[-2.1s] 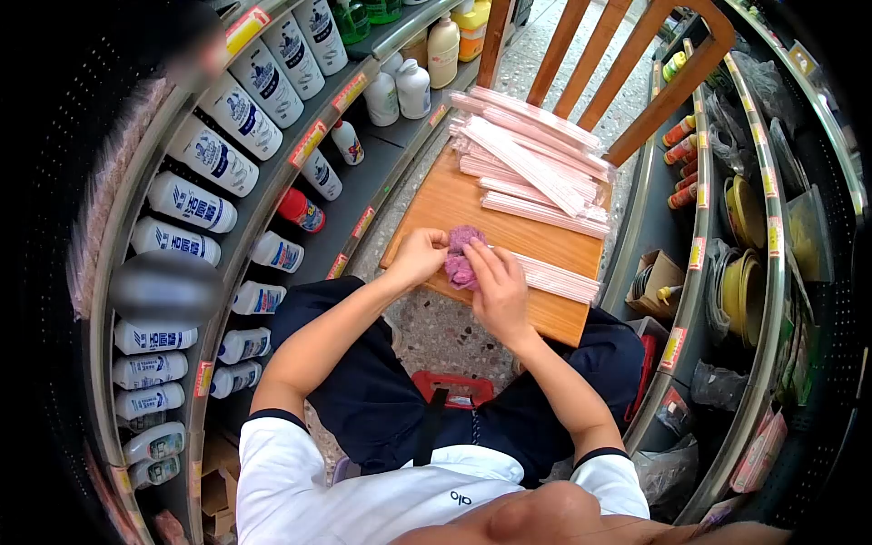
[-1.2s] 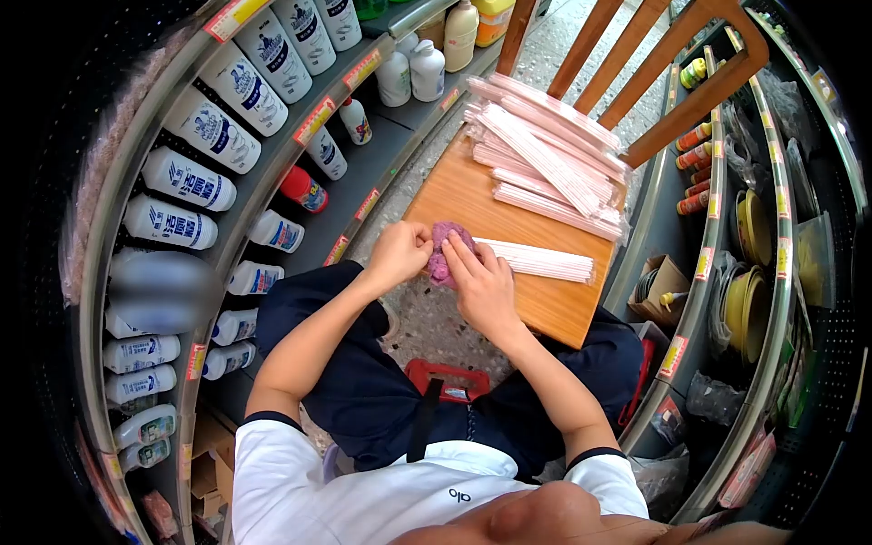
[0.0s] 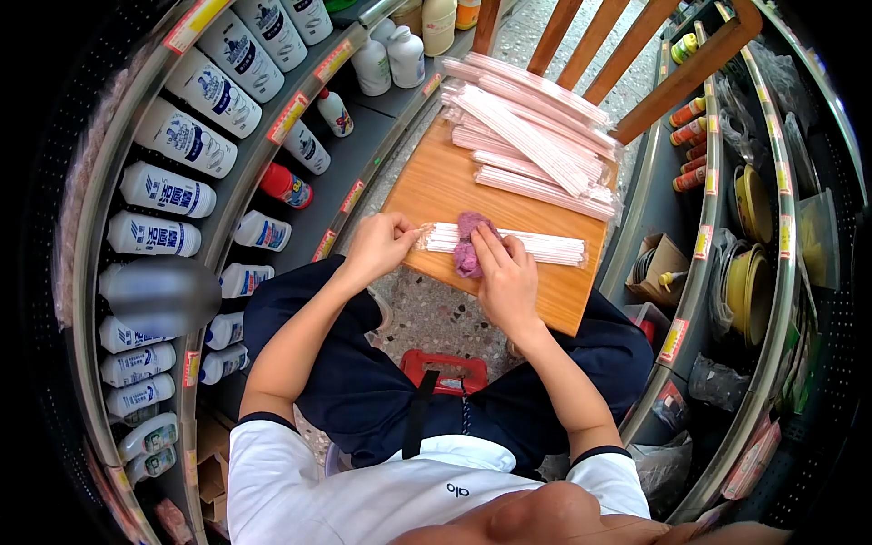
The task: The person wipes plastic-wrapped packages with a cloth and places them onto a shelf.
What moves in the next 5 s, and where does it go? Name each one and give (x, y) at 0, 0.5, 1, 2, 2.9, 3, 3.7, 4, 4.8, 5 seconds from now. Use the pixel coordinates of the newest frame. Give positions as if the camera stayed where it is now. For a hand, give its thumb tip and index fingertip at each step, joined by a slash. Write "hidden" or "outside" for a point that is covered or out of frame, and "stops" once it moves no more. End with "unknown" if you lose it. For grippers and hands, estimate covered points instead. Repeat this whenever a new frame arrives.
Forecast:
purple cloth: (471, 245) (482, 244) (492, 245) (507, 245) (521, 246) (523, 246) (536, 246) (544, 246) (561, 246) (566, 246)
right hand: (488, 271)/(477, 233) (497, 271)/(488, 235) (509, 271)/(499, 234) (522, 273)/(515, 236) (536, 271)/(531, 236) (538, 271)/(533, 236) (550, 271)/(546, 236) (557, 271)/(553, 238) (573, 270)/(572, 237) (577, 269)/(577, 237)

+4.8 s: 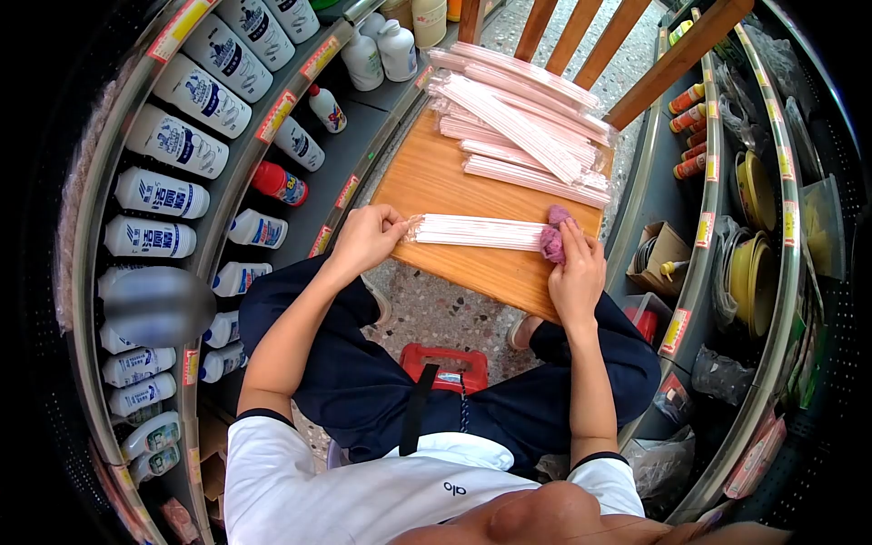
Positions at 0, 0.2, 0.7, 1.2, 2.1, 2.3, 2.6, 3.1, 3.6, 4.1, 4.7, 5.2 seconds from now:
purple cloth: (555, 234) (560, 235) (572, 235) (589, 237) (600, 228) (553, 224) (471, 234) (432, 246) (433, 246) (439, 247) (453, 247) (463, 246)
plastic-wrapped pack of straws: (495, 233) (494, 234) (495, 233) (496, 231) (509, 241) (512, 245) stops
left hand: (404, 224)/(397, 227) (405, 224)/(396, 227) (405, 223)/(395, 227) (405, 219)/(397, 223) (419, 238)/(420, 231) (419, 245)/(420, 238) (418, 248)/(421, 241) (409, 252)/(413, 245) (411, 257)/(413, 251) (415, 256)/(418, 249) (413, 254)/(422, 245) (413, 254)/(423, 243)
right hand: (568, 259)/(565, 225) (572, 258)/(571, 225) (582, 259)/(583, 225) (596, 260)/(599, 230) (603, 247)/(608, 219) (560, 248)/(563, 209) (493, 263)/(482, 221) (451, 271)/(438, 236) (452, 275)/(441, 239) (461, 275)/(449, 239) (477, 275)/(464, 239) (485, 274)/(472, 239)

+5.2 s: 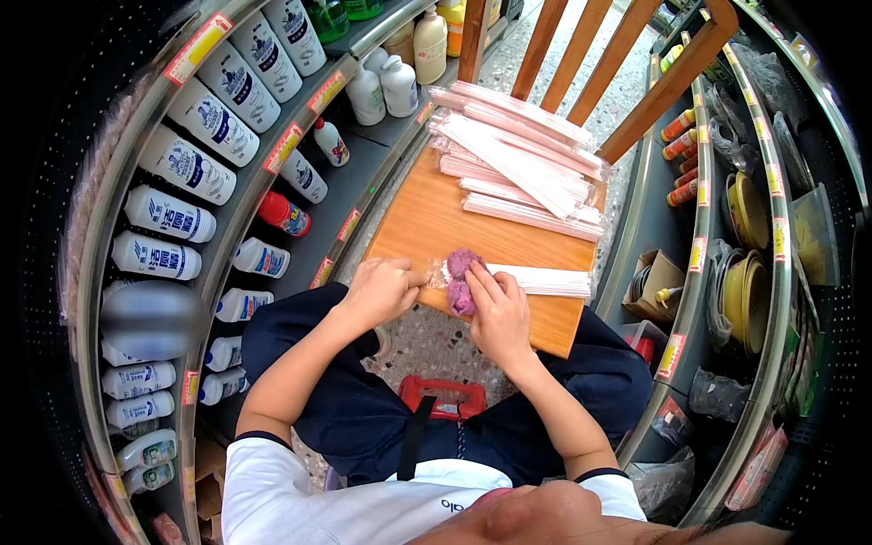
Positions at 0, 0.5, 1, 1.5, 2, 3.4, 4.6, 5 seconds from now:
purple cloth: (462, 281) (470, 282) (475, 282) (484, 280) (492, 280) (514, 279) (514, 279) (501, 278)
left hand: (414, 288)/(423, 278) (414, 287)/(424, 277) (413, 287)/(423, 278) (413, 287)/(425, 277) (414, 287)/(426, 276) (414, 287)/(424, 274) (440, 282)/(440, 269) (437, 280)/(437, 269)
right hand: (483, 308)/(471, 274) (488, 307)/(479, 274) (493, 308)/(485, 274) (499, 307)/(492, 273) (506, 306)/(501, 273) (527, 308)/(525, 274) (524, 306)/(522, 273) (513, 305)/(510, 271)

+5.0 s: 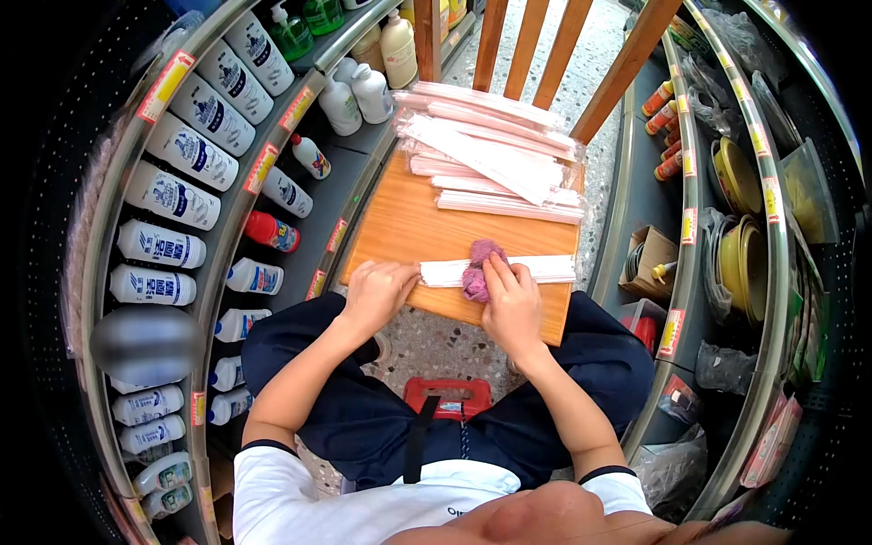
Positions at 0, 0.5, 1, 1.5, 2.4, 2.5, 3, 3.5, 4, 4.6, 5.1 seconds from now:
purple cloth: (481, 271) (466, 270) (490, 268) (522, 265) (575, 259) (581, 259) (587, 240) (510, 225) (488, 225) (487, 233) (486, 234)
plastic-wrapped pack of straws: (496, 271) (490, 271) (493, 270) (492, 270) (490, 269) (491, 270) (464, 251) (220, 305) hidden (62, 364) (73, 355)
left hand: (417, 280)/(417, 268) (409, 278)/(406, 271) (409, 276)/(407, 269) (409, 274)/(406, 270) (408, 273)/(405, 270) (408, 273)/(405, 270) (382, 269)/(380, 265) (184, 402)/(186, 403) unknown
right hand: (496, 297)/(489, 262) (482, 293)/(472, 262) (505, 293)/(500, 260) (538, 291)/(534, 257) (582, 280)/(585, 255) (587, 279)/(589, 256) (590, 257)/(594, 231) (521, 237)/(514, 216) (500, 239)/(492, 214) (504, 248)/(495, 215) (503, 250)/(494, 219)

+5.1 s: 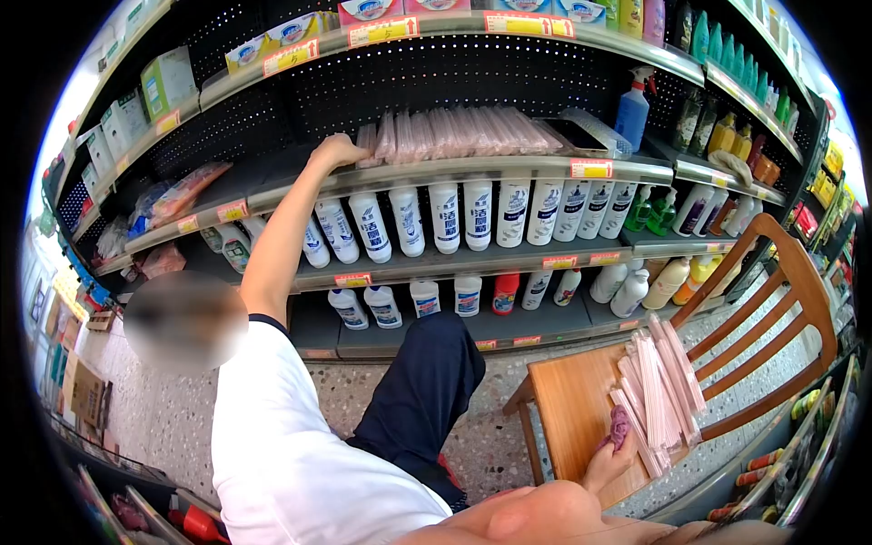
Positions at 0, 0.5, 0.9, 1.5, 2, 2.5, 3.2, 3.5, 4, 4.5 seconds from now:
purple cloth: (617, 428) (617, 429) (616, 430) (626, 430) (640, 436) (649, 447) (566, 404) (567, 408) (579, 426) (589, 441)
plastic-wrapped pack of straws: (365, 143) (375, 139) (397, 141) hidden hidden hidden hidden hidden hidden hidden
plastic-wrapped pack of straws: (651, 388) (651, 388) (651, 388) (651, 388) (651, 395) (605, 436) (588, 453) stops
left hand: (368, 155)/(345, 150) (379, 137)/(372, 143) (388, 132)/(386, 123) (610, 350)/(615, 341) (650, 339)/(641, 343) (595, 387)/(589, 392) (563, 396)/(558, 401) (562, 397)/(555, 399) (568, 401)/(555, 400) (568, 401)/(554, 400)
right hand: (615, 444)/(629, 425) (614, 444)/(630, 425) (611, 446)/(627, 425) (622, 447)/(639, 428) (635, 455)/(655, 436) (643, 461)/(664, 445) (559, 426)/(575, 405) (559, 431)/(578, 410) (571, 447)/(589, 427) (580, 461)/(599, 441)

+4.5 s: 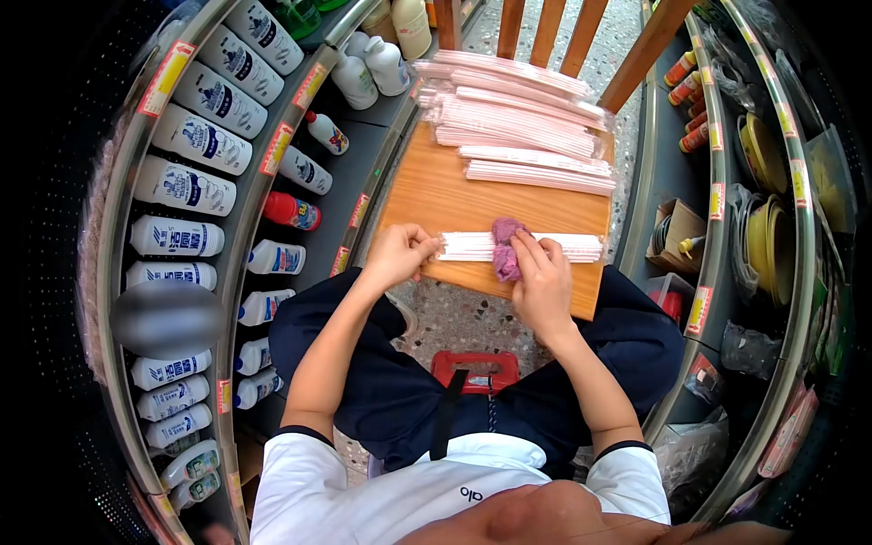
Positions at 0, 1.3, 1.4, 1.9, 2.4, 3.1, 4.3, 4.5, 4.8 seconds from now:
purple cloth: (507, 249) (568, 238) (572, 237) (582, 234) (591, 229) (544, 222) (520, 257) (536, 258) (560, 258)
plastic-wrapped pack of straws: (522, 248) (508, 235) (507, 234) (500, 233) (483, 219) (525, 256) (533, 259) stops
left hand: (440, 240)/(429, 254) (429, 221)/(417, 235) (427, 220)/(415, 234) (421, 224)/(409, 236) (396, 211)/(394, 218) (436, 248)/(442, 246) (434, 258)/(444, 252) stops
right hand: (524, 273)/(517, 239) (581, 263)/(579, 231) (582, 261)/(582, 229) (593, 257)/(593, 226) (602, 250)/(603, 223) (555, 245)/(551, 210) (536, 287)/(532, 248) (550, 286)/(548, 248) (569, 287)/(572, 249)

